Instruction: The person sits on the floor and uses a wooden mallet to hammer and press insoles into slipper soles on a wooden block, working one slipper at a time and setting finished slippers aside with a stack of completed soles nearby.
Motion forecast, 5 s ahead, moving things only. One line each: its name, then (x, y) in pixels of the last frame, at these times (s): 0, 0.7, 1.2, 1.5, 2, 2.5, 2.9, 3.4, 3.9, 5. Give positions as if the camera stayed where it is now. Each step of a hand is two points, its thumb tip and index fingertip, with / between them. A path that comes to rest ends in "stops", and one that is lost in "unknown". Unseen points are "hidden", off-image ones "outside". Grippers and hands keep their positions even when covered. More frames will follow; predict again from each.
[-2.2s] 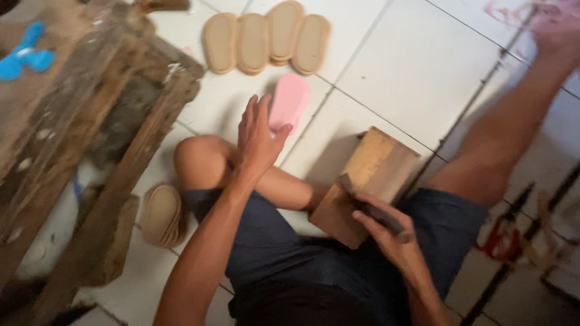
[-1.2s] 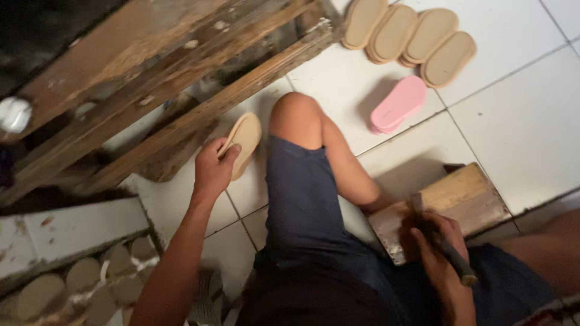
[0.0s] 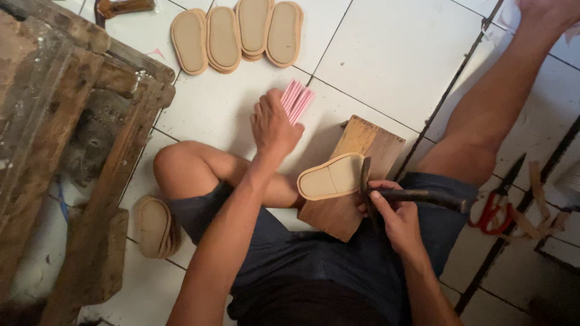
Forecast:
dark-handled hammer: (403, 196) (404, 187) (404, 182) (402, 179) (403, 177) (405, 180) (386, 198) (355, 142) (325, 137) (347, 160)
stack of pink soles: (295, 101) (296, 107) (302, 107) (302, 108) (355, 29) (340, 48) stops
tan slipper sole with insole: (333, 177) (333, 177) (333, 177) (333, 177) (333, 177) (333, 177) (316, 184) (318, 180) (320, 179) (328, 183)
left hand: (297, 125)/(277, 96) (310, 125)/(285, 95) (297, 130)/(285, 102) (297, 128)/(281, 100) (371, 30)/(353, 31) (358, 116)/(345, 85) (316, 179)/(316, 155) (304, 174)/(305, 162) (314, 161)/(309, 157) (314, 175)/(309, 164)
right hand: (374, 195)/(370, 185) (376, 190)/(371, 181) (377, 185)/(372, 177) (376, 182)/(371, 175) (378, 180)/(374, 173) (378, 183)/(375, 177) (356, 203)/(357, 190) (338, 165)/(359, 162) (324, 161)/(345, 162) (338, 173)/(359, 180)

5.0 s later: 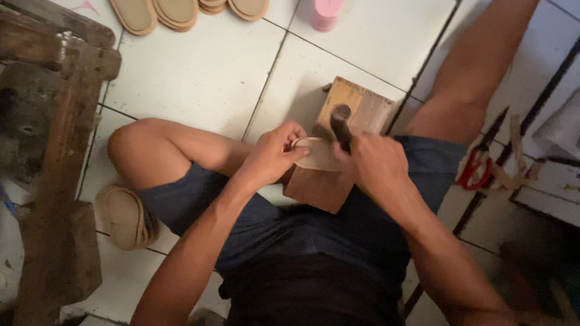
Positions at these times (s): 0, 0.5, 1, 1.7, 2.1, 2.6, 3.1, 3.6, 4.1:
dark-handled hammer: (342, 132) (340, 122) (340, 131) (340, 128) (340, 127) (341, 136) (343, 128) (336, 124) (324, 128)
tan slipper sole with insole: (319, 155) (320, 160) (322, 168) (315, 175) (309, 175) (298, 175) (293, 171) (294, 171) (298, 169)
right hand: (333, 147)/(354, 152) (327, 145)/(348, 147) (329, 148)/(348, 149) (330, 147)/(353, 152) (329, 148)/(349, 149) (328, 149)/(346, 145) (332, 148)/(350, 148) (328, 146)/(348, 145) (320, 144)/(337, 136)

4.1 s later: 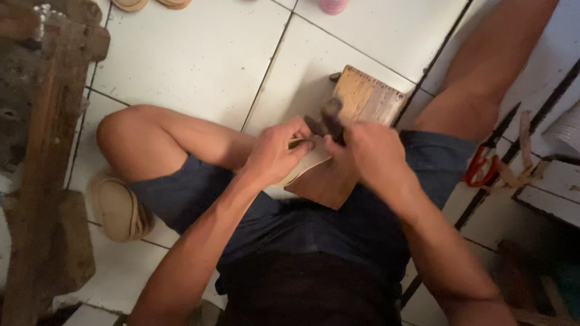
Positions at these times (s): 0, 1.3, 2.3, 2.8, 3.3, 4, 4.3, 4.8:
dark-handled hammer: (333, 123) (337, 140) (346, 132) (344, 124) (343, 128) (348, 120) (350, 129) (349, 120)
tan slipper sole with insole: (301, 163) (305, 163) (315, 158) (325, 164) (325, 166) (320, 170) (316, 171) (308, 170)
right hand: (327, 140)/(346, 133) (328, 153)/(351, 156) (334, 147)/(354, 149) (333, 146)/(351, 145) (331, 145)/(348, 142) (335, 145)/(360, 147) (338, 148)/(357, 152) (338, 143)/(356, 143)

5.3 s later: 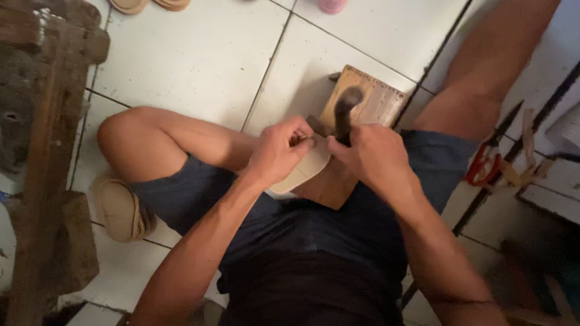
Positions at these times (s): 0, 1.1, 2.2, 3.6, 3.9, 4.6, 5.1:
dark-handled hammer: (343, 118) (335, 143) (361, 229) (375, 183) (360, 185) (340, 209) (346, 187)
tan slipper sole with insole: (301, 167) (301, 165) (311, 169) (299, 140) (297, 145) (297, 147) (270, 68)
left hand: (312, 142)/(308, 137) (303, 151)/(298, 144) (302, 176)/(297, 155) (296, 146)/(283, 141) (293, 153)/(283, 145) (293, 154)/(284, 147) (263, 83)/(221, 54)
right hand: (331, 140)/(356, 147) (329, 159)/(347, 152) (368, 217)/(362, 191) (360, 191)/(365, 160) (353, 194)/(355, 165) (331, 216)/(336, 183) (344, 210)/(351, 174)

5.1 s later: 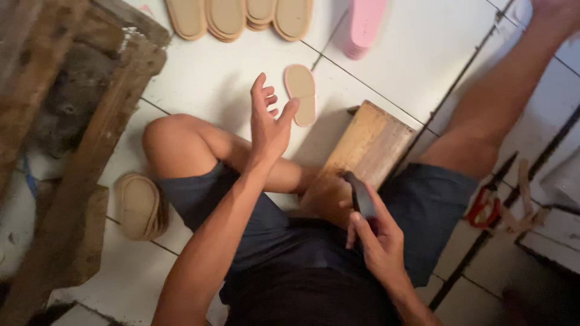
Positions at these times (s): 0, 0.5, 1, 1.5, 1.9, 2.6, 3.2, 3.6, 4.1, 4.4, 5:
dark-handled hammer: (360, 197) (354, 198) (355, 202) (397, 208) (413, 202) (378, 167) (334, 114) (351, 138) (359, 141) (361, 148) (362, 149)
tan slipper sole with insole: (137, 206) (137, 206) (130, 213) (135, 179) (312, 174) (325, 163) (329, 161) (329, 163) (334, 166) stops
left hand: (296, 101)/(264, 74) (122, 179)/(107, 168) (135, 224)/(105, 213) (137, 179)/(132, 171) (285, 165)/(282, 151) (320, 164)/(331, 152) (330, 148)/(323, 144) (324, 157)/(322, 147) (330, 157)/(328, 150) (327, 161)/(323, 150) (332, 151)/(325, 147)
right hand: (356, 218)/(365, 186) (339, 203)/(339, 184) (331, 204)/(332, 186) (369, 201)/(367, 186) (387, 192)/(382, 178) (357, 180)/(379, 184) (340, 143)/(359, 141) (347, 156)/(366, 156) stops

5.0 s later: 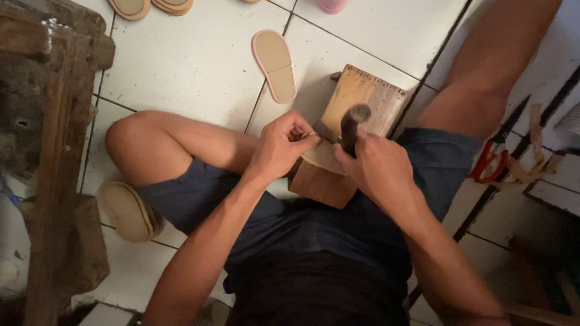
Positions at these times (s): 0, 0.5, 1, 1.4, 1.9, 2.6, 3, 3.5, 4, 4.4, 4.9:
dark-handled hammer: (350, 131) (355, 129) (353, 124) (350, 121) (353, 115) (357, 119) (354, 117) (344, 109) (338, 116) (338, 112) (339, 134)
tan slipper sole with insole: (325, 156) (330, 163) (329, 166) (323, 167) (316, 166) (304, 163) (301, 162) (303, 158) (308, 157) (311, 155) (309, 160)
right hand: (337, 146)/(354, 143) (340, 148)/(363, 146) (342, 144)/(360, 140) (340, 144)/(359, 134) (339, 136)/(363, 138) (344, 142)/(362, 139) (343, 139)/(363, 136) (339, 132)/(360, 133) (334, 138)/(351, 133) (332, 131)/(351, 124) (331, 145)/(347, 141)

